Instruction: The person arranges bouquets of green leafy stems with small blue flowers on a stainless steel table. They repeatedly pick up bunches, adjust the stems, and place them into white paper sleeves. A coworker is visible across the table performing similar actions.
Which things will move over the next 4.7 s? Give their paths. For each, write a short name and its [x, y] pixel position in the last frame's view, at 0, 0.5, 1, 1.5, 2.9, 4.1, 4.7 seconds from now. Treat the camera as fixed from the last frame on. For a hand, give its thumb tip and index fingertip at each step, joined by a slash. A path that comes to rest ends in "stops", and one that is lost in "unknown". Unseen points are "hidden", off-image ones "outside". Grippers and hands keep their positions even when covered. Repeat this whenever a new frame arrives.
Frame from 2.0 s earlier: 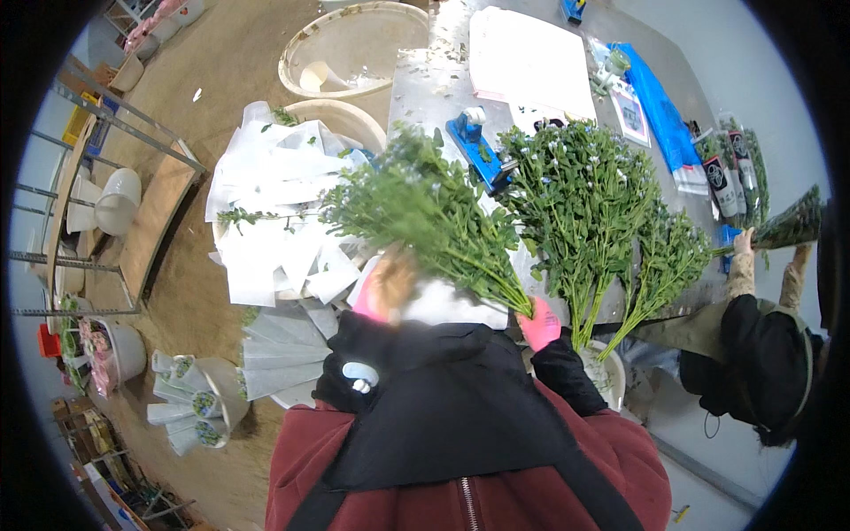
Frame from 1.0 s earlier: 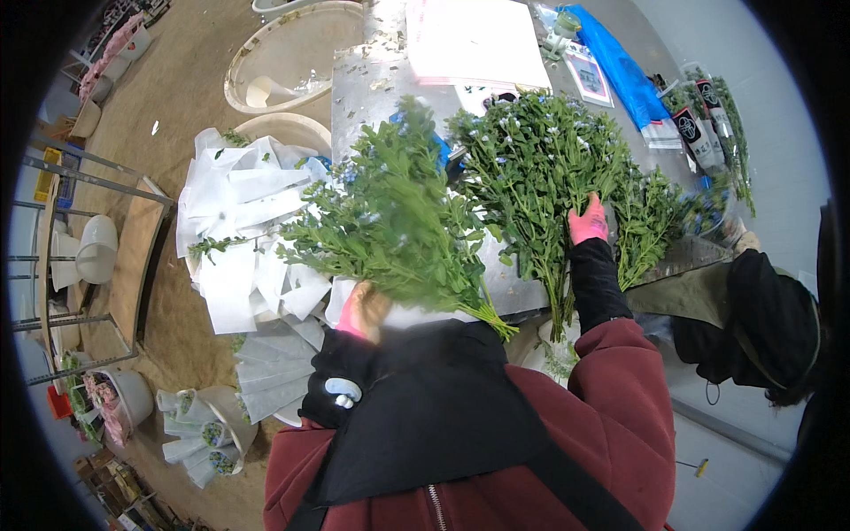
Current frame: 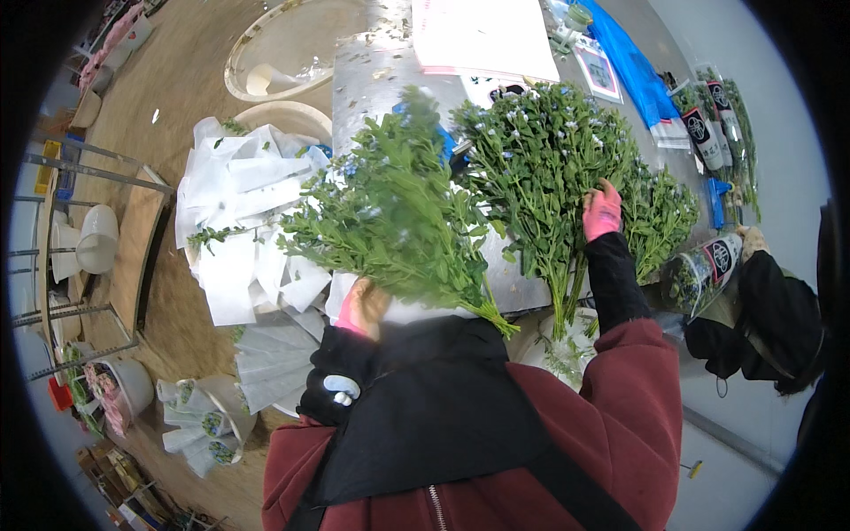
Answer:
bunch of leafy stems with blue flowers: [398, 226] [396, 225] [390, 222] [414, 218] [414, 229] [384, 228] [336, 189]
left hand: [357, 282]/[365, 286] [370, 277]/[372, 282] [366, 270]/[377, 261] [368, 272]/[386, 279] [364, 278]/[371, 276] [361, 290]/[377, 283] [371, 300]/[374, 300]
right hand: [594, 196]/[596, 192] [477, 218]/[467, 210] [429, 261]/[437, 221] [484, 249]/[496, 216] [497, 324]/[507, 291] [486, 312]/[491, 321] [468, 288]/[474, 297]

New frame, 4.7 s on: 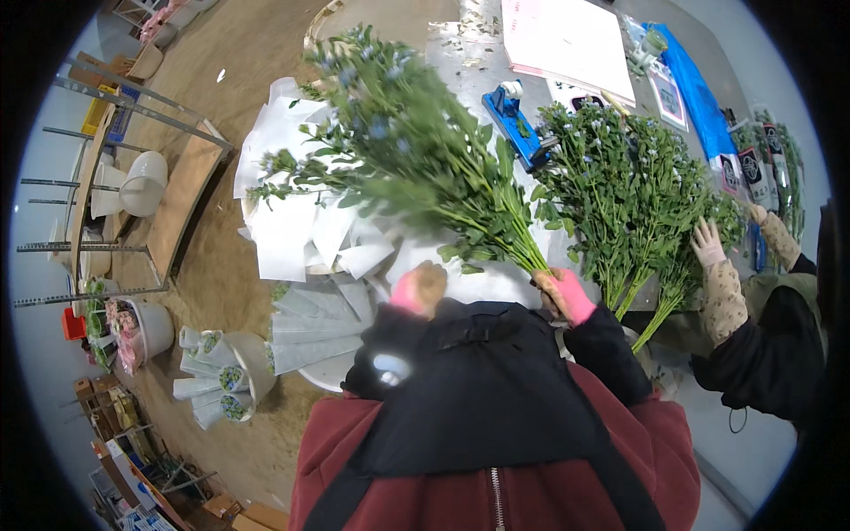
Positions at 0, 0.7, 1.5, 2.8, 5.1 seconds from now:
bunch of leafy stems with blue flowers: [425, 159] [458, 190] [469, 179] [509, 236] [619, 190]
left hand: [435, 276]/[437, 277] [428, 275]/[426, 273] [426, 267]/[435, 266] [461, 184]/[464, 175] [354, 334]/[360, 336]
right hand: [537, 277]/[539, 287] [547, 282]/[547, 297] [590, 304]/[580, 318] [579, 330]/[576, 338] [545, 301]/[550, 286]

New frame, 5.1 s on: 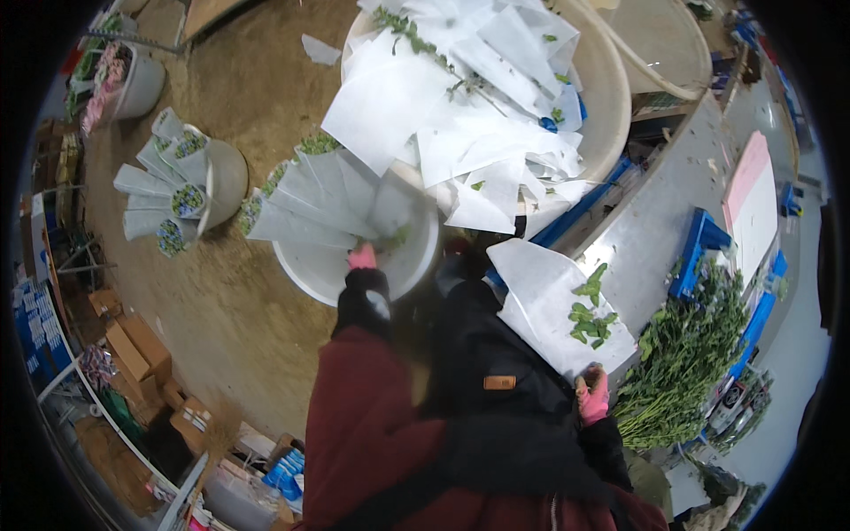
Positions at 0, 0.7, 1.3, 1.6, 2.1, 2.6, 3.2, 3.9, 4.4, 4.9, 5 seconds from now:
bunch of leafy stems with blue flowers: hidden hidden [345, 245] [443, 238] [678, 443] [765, 294] [679, 167] [633, 177] [635, 216] [620, 286] [630, 297]
white paper bouquet sleeve: hidden hidden [360, 236] [446, 269] [691, 448] [763, 310] [702, 139] [644, 158] [644, 203] [625, 266] [634, 277]
left hand: [365, 246]/[367, 250] [408, 200]/[404, 191] [367, 280]/[353, 253] [393, 314]/[389, 267] [641, 480]/[655, 479] [701, 351]/[746, 293] [679, 326]/[673, 298] [637, 340]/[612, 321] [626, 362]/[608, 366] [477, 83]/[472, 114] [402, 39]/[395, 68]
right hand: [580, 380]/[590, 370] [590, 373]/[615, 363] [595, 357]/[613, 347] [597, 352]/[612, 341] [656, 392]/[685, 359] [659, 374]/[696, 345] [625, 343]/[643, 332] [624, 339]/[636, 328] [611, 356]/[621, 345] [622, 414]/[631, 408] [622, 424]/[630, 419]

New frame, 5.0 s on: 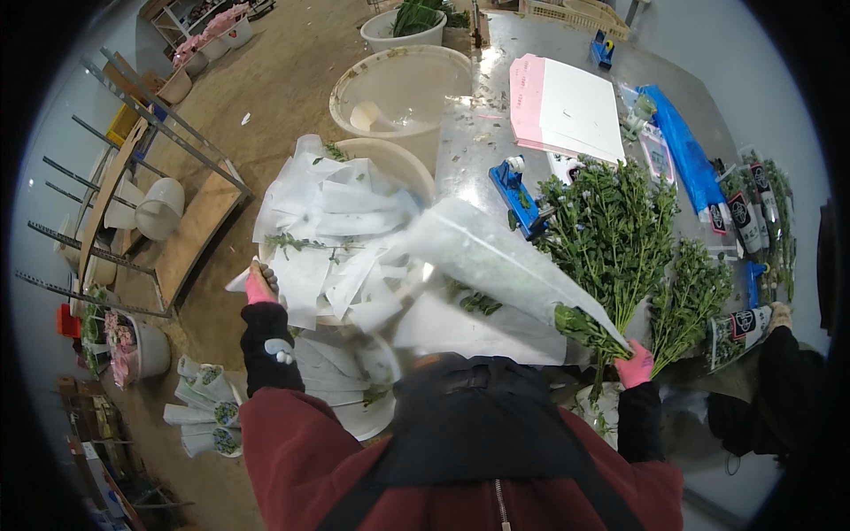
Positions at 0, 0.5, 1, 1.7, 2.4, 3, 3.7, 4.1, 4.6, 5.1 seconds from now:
bunch of leafy stems with blue flowers: [511, 272] [472, 279] [458, 286] [464, 303] [473, 300] [473, 301] [473, 301] [473, 301] [473, 301] [487, 305]
white paper bouquet sleeve: [491, 259] [452, 262] [440, 270] [431, 273] [437, 275] [439, 273] [428, 266] [440, 269] [465, 282] [458, 282]
left hand: [260, 256]/[265, 270] [482, 298]/[458, 292] [481, 313]/[470, 311] [464, 332]/[452, 331] [474, 337]/[459, 336] [474, 317]/[462, 320] [457, 289]/[433, 271] [427, 288]/[421, 285] [421, 308]/[409, 302] [410, 307]/[401, 303]
right hand: [611, 353]/[619, 342] [557, 350]/[568, 340] [519, 331]/[525, 312] [533, 295]/[538, 291] [504, 273]/[503, 270] [477, 300]/[471, 291] [471, 284]/[471, 273] [495, 253]/[498, 251] [550, 358]/[553, 353] [544, 385]/[555, 379]

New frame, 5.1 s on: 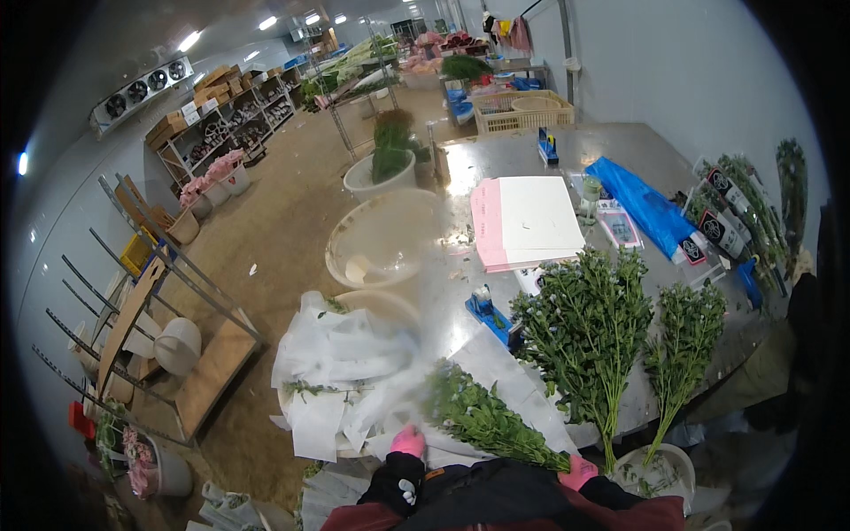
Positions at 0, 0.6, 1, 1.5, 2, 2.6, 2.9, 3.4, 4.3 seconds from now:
bunch of leafy stems with blue flowers: [485, 418] [431, 388] [407, 397] [376, 381] [390, 369] [482, 404] [477, 396] [476, 399] [469, 391]
white paper bouquet sleeve: [445, 405] [330, 370] [355, 380] stops
left hand: [419, 433]/[411, 431] [286, 408]/[281, 405] [326, 424]/[318, 429] [383, 452]/[387, 454] [403, 450]/[401, 444] [436, 440]/[443, 440] [475, 432]/[482, 431] [476, 426]/[478, 422] [477, 420]/[474, 413]
right hand: [558, 473]/[569, 465] [528, 438]/[536, 420] [495, 444]/[491, 444] [431, 421]/[440, 423] [444, 421]/[445, 417] [569, 449]/[573, 431] [521, 420]/[532, 394] [515, 411]/[524, 385] [494, 408]/[502, 386]

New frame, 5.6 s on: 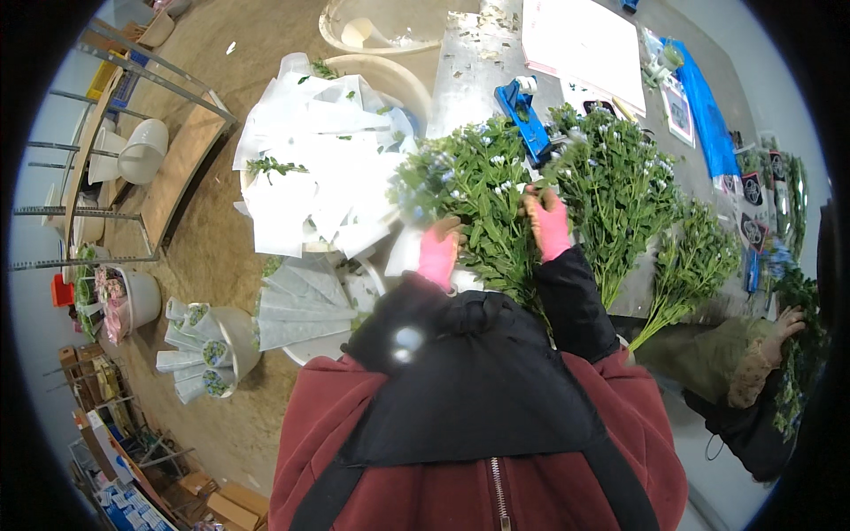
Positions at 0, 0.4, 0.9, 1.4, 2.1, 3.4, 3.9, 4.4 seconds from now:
bunch of leafy stems with blue flowers: [481, 206] [492, 209] [487, 205] [434, 125] [417, 152] [465, 204] [467, 196] [473, 213]
left hand: [456, 232]/[455, 222] [407, 229]/[405, 219] [460, 226]/[473, 225] [344, 206]/[352, 183] [397, 247]/[405, 240] [446, 237]/[441, 237] [439, 234]/[453, 226] [434, 241]/[446, 246]
right hand: [522, 198]/[523, 190] [539, 202]/[549, 187] [545, 321]/[560, 298] [515, 263]/[507, 282] [536, 297]/[530, 295] [507, 221]/[516, 213] [488, 243]/[492, 223] [541, 228]/[560, 201]

